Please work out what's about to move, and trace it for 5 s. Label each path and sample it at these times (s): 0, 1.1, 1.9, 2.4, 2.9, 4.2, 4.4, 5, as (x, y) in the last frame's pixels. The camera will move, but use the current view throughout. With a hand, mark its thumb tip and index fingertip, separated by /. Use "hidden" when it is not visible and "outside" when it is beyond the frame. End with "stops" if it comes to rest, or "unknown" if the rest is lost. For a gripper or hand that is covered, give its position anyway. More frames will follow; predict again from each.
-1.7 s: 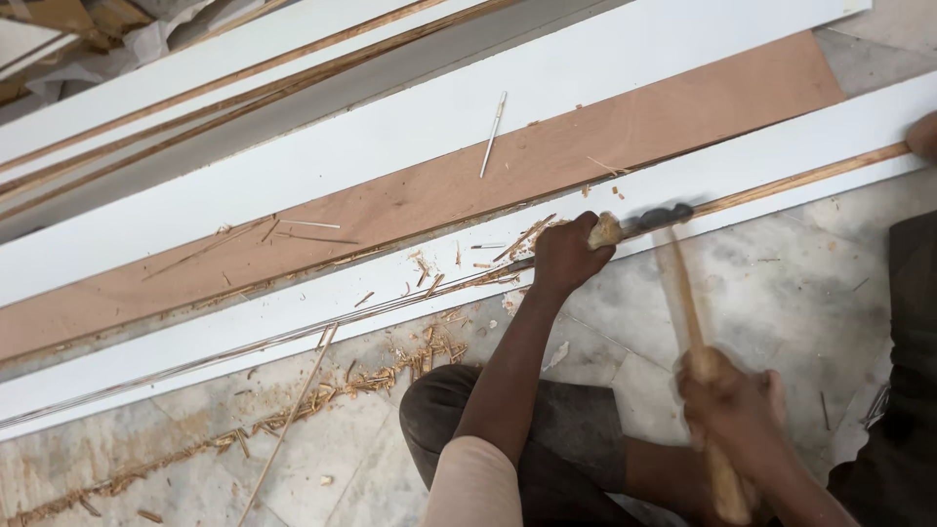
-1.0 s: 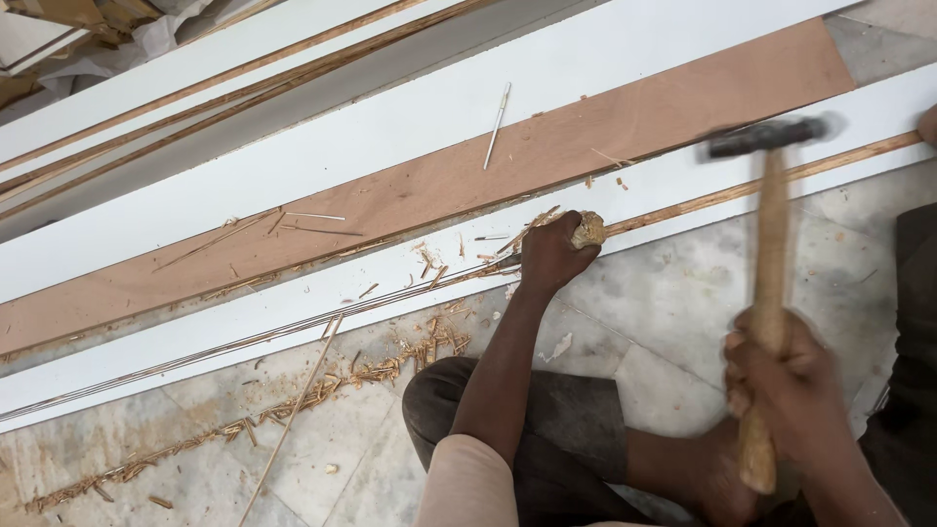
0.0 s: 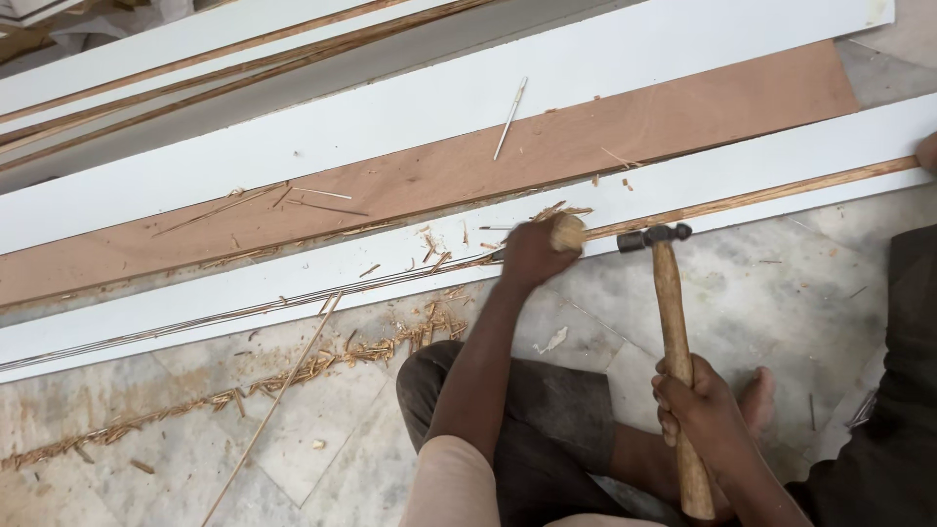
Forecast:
ball-peen hammer with wooden handle: (674, 329) (667, 352) (811, 275) (831, 249) (928, 258) (747, 295) (831, 269) (765, 299)
chisel with worn wooden handle: (558, 236) (630, 214) (637, 215) (635, 217) (633, 222) stops
left hand: (580, 247)/(565, 222) (660, 224)/(634, 196) (659, 226)/(642, 204) (652, 229)/(635, 209) (653, 231)/(636, 209) (654, 232)/(636, 210) (650, 235)/(633, 216) (647, 236)/(630, 217)
right hand: (657, 379)/(657, 374) (655, 390)/(661, 397) (779, 348)/(789, 350) (761, 331)/(777, 327) (858, 319)/(869, 316) (762, 359)/(772, 342) (782, 348)/(795, 343) (758, 366)/(770, 354)

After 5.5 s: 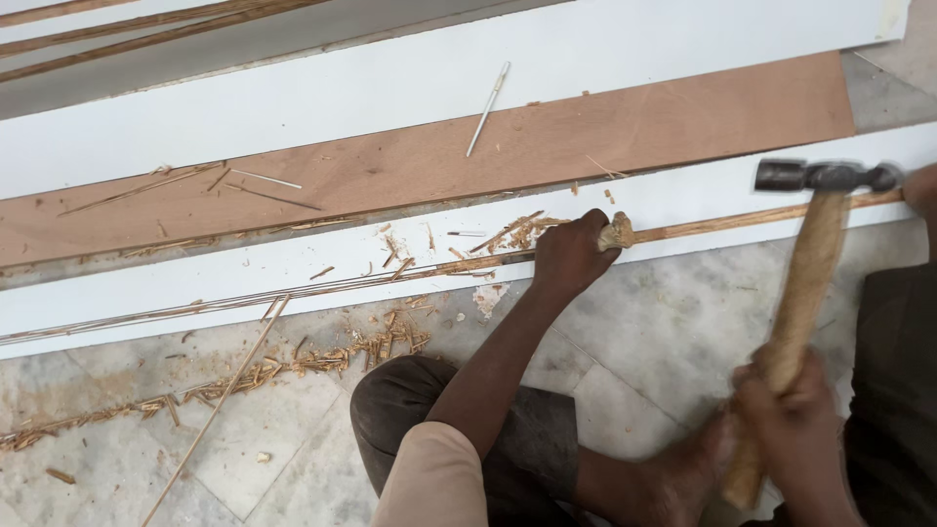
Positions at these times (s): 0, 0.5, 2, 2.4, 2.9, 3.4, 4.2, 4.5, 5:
ball-peen hammer with wooden handle: (801, 300) (831, 295) (818, 290) (830, 301) (864, 326) (695, 331) (672, 348) (874, 363) (698, 345)
chisel with worn wooden handle: (603, 236) (602, 239) (597, 235) (590, 238) (578, 242) (581, 243) (564, 250) (581, 250) (592, 242)
left hand: (621, 248)/(602, 232) (620, 255)/(602, 231) (613, 248)/(596, 230) (607, 248)/(589, 231) (600, 253)/(581, 233) (599, 258)/(584, 234) (579, 257)/(565, 234) (597, 267)/(589, 237) (608, 258)/(596, 230)
right hand: (740, 383)/(750, 373) (777, 368)/(786, 356) (738, 374)/(749, 364) (748, 382)/(756, 376) (796, 373)/(808, 364) (691, 396)/(700, 383) (654, 410)/(663, 401) (804, 394)/(814, 389) (686, 407)/(694, 396)

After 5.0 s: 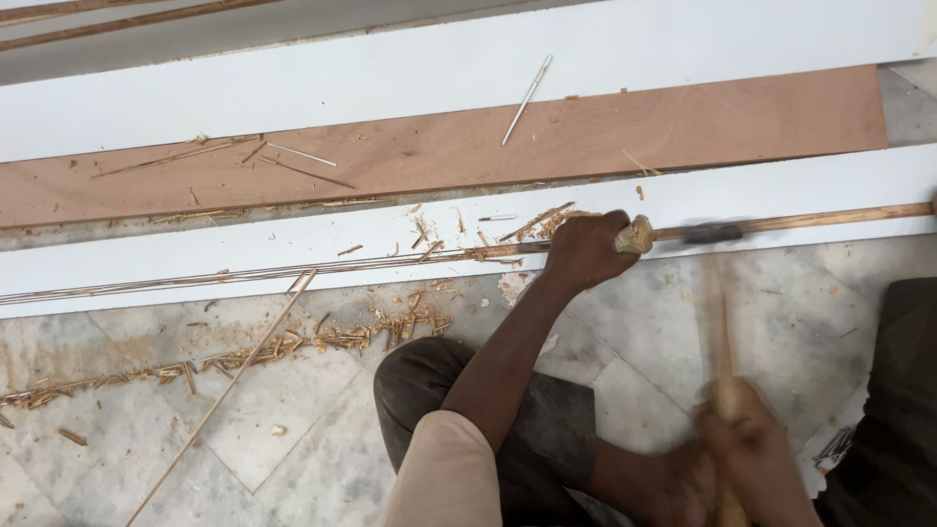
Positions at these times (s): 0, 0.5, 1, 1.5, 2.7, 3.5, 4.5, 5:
ball-peen hammer with wooden handle: (722, 344) (722, 343) (786, 308) (707, 338) (686, 329) (641, 383) (721, 327) (802, 321)
chisel with worn wooden handle: (619, 239) (609, 240) (597, 234) (600, 232) (578, 231) (570, 223) (590, 237) (580, 239)
left hand: (635, 254)/(624, 228) (623, 254)/(610, 232) (612, 250)/(602, 227) (613, 247)/(604, 221) (591, 245)/(582, 214) (593, 235)/(587, 207) (603, 250)/(595, 228) (592, 256)/(582, 233)
right hand: (706, 403)/(714, 393) (700, 401)/(706, 389) (722, 380)/(731, 370) (676, 389)/(684, 384) (645, 382)/(653, 374) (623, 424)/(626, 420) (692, 399)/(696, 386) (723, 392)/(733, 382)

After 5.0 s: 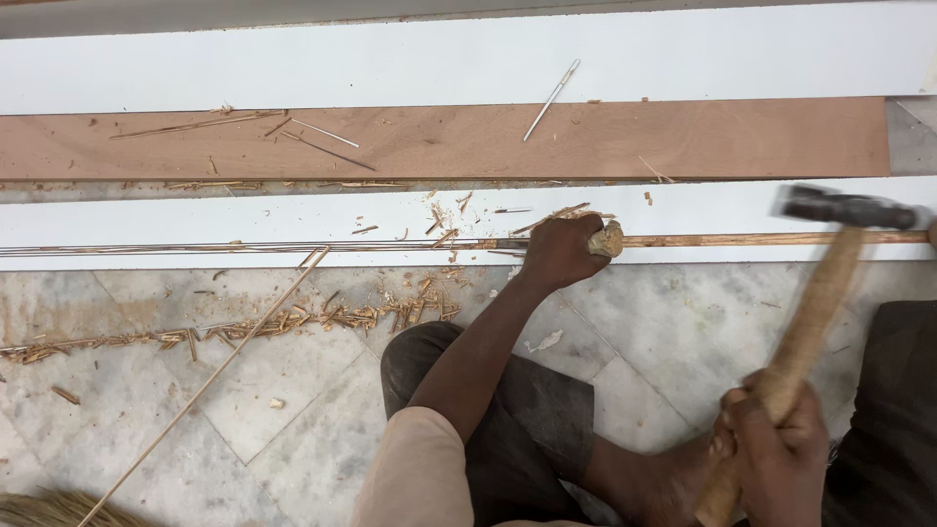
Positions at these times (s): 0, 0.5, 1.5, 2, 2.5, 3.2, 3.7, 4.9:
ball-peen hammer with wooden handle: (807, 329) (721, 352) (680, 347) (894, 359) (791, 308) (663, 343) (664, 343) (623, 350)
chisel with worn wooden handle: (594, 242) (591, 248) (602, 245) (587, 234) (584, 233) (584, 242) (576, 241) (562, 234)
left hand: (605, 259)/(596, 236) (605, 264)/(599, 239) (617, 256)/(601, 242) (598, 253)/(593, 222) (596, 250)/(589, 222) (596, 257)/(589, 229) (588, 257)/(583, 224) (577, 248)/(571, 222)
right hand: (727, 392)/(736, 384) (685, 410)/(689, 403) (673, 402)/(679, 391) (820, 398)/(829, 394) (728, 380)/(733, 365) (631, 392)/(636, 387) (642, 391)/(644, 383) (626, 387)/(611, 375)

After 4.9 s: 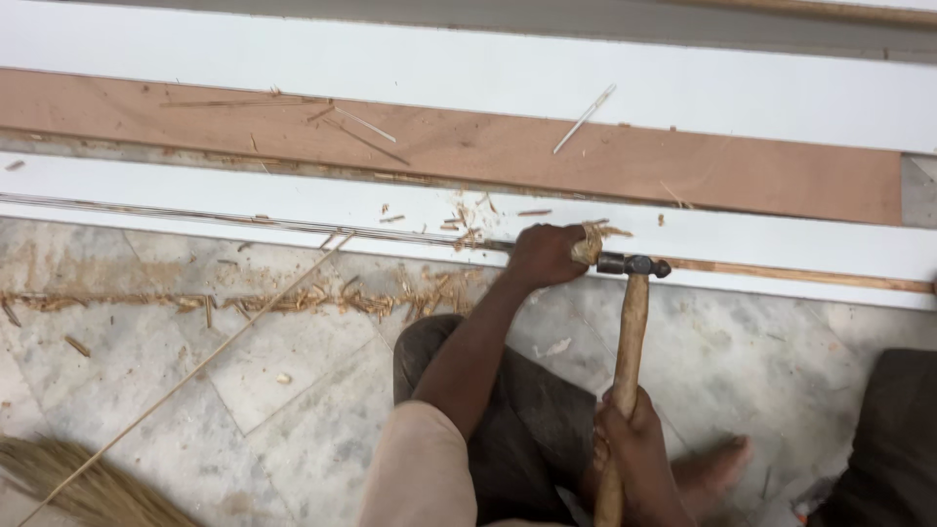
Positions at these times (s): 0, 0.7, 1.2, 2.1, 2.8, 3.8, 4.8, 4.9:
ball-peen hammer with wooden handle: (628, 363) (658, 361) (640, 385) (658, 373) (833, 356) (775, 328) (659, 339) (724, 327)
chisel with worn wooden handle: (575, 249) (457, 193) (596, 224) (591, 234) (597, 229) (593, 238) (582, 241) (579, 240)
left hand: (589, 264)/(585, 238) (493, 183)/(481, 183) (608, 242)/(602, 207) (604, 251)/(601, 218) (609, 245)/(605, 217) (604, 257)/(598, 228) (591, 256)/(589, 227) (590, 256)/(588, 226)
right hand: (629, 399)/(615, 388) (634, 395)/(637, 395) (621, 408)/(620, 410) (637, 404)/(637, 404) (756, 384)/(758, 386) (676, 377)/(689, 368) (636, 391)/(642, 380) (670, 384)/(679, 374)

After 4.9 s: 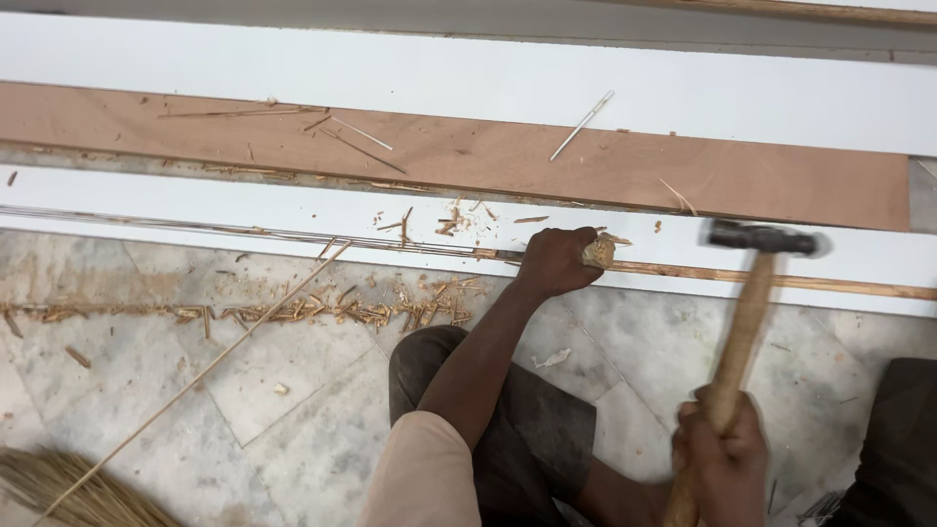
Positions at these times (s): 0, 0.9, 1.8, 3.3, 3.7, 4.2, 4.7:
ball-peen hammer with wooden handle: (738, 348) (769, 351) (636, 361) (801, 352) (738, 355) (636, 378) (609, 393)
chisel with worn wooden handle: (587, 253) (579, 249) (578, 251) (565, 251) (566, 250) (341, 180) (494, 259)
left hand: (598, 270)/(596, 239) (593, 266)/(585, 244) (591, 268)/(583, 242) (577, 267)/(567, 246) (575, 266)/(570, 241) (370, 170)/(363, 168) (502, 275)/(507, 247)
right hand: (681, 406)/(690, 395) (677, 410)/(688, 400) (609, 413)/(613, 405) (702, 406)/(710, 393) (668, 407)/(675, 400) (620, 415)/(623, 414) (594, 414)/(598, 426)

